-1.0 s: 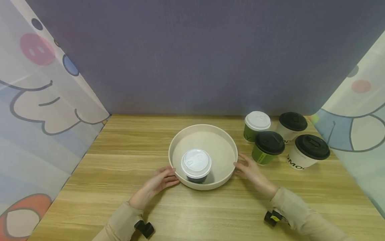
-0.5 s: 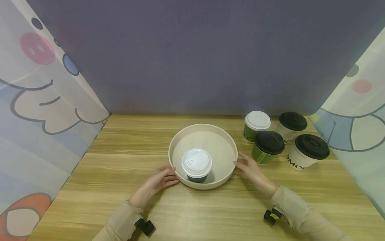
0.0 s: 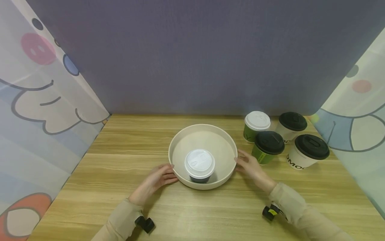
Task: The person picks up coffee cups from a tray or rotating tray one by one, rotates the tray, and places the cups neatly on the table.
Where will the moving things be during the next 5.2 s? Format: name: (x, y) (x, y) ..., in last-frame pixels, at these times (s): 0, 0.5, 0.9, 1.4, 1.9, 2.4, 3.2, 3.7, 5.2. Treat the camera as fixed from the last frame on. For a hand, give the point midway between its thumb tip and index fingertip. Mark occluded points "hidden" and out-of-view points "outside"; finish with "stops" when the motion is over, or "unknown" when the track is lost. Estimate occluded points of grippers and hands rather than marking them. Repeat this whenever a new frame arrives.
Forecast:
black coffee cup with white lid: (200, 167) (200, 167) (200, 167) (200, 167) (200, 167) (200, 167) (200, 167) (200, 167) (216, 162)
right hand: (238, 156) (238, 152) (237, 149) (236, 146) (235, 143) (234, 141) (232, 136) (220, 150) (211, 166)

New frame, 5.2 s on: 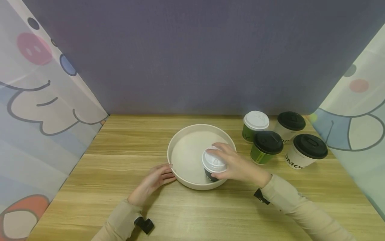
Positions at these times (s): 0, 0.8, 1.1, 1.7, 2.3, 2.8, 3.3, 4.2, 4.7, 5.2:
black coffee cup with white lid: (215, 164) (220, 159) (223, 159) (235, 157) (253, 159) (272, 162) (287, 165) (294, 169) stops
right hand: (210, 166) (215, 161) (219, 160) (231, 158) (252, 160) (273, 163) (289, 166) (299, 169) stops

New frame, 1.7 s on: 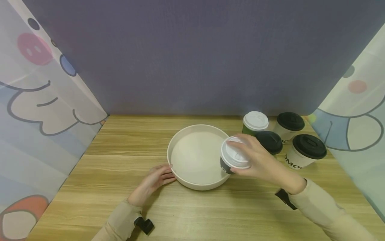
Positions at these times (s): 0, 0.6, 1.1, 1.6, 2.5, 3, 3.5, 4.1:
black coffee cup with white lid: (235, 157) (252, 159) (272, 162) (286, 165) (293, 169) (292, 170) stops
right hand: (231, 158) (251, 160) (273, 163) (289, 166) (298, 169) (297, 170) (296, 171) (293, 170)

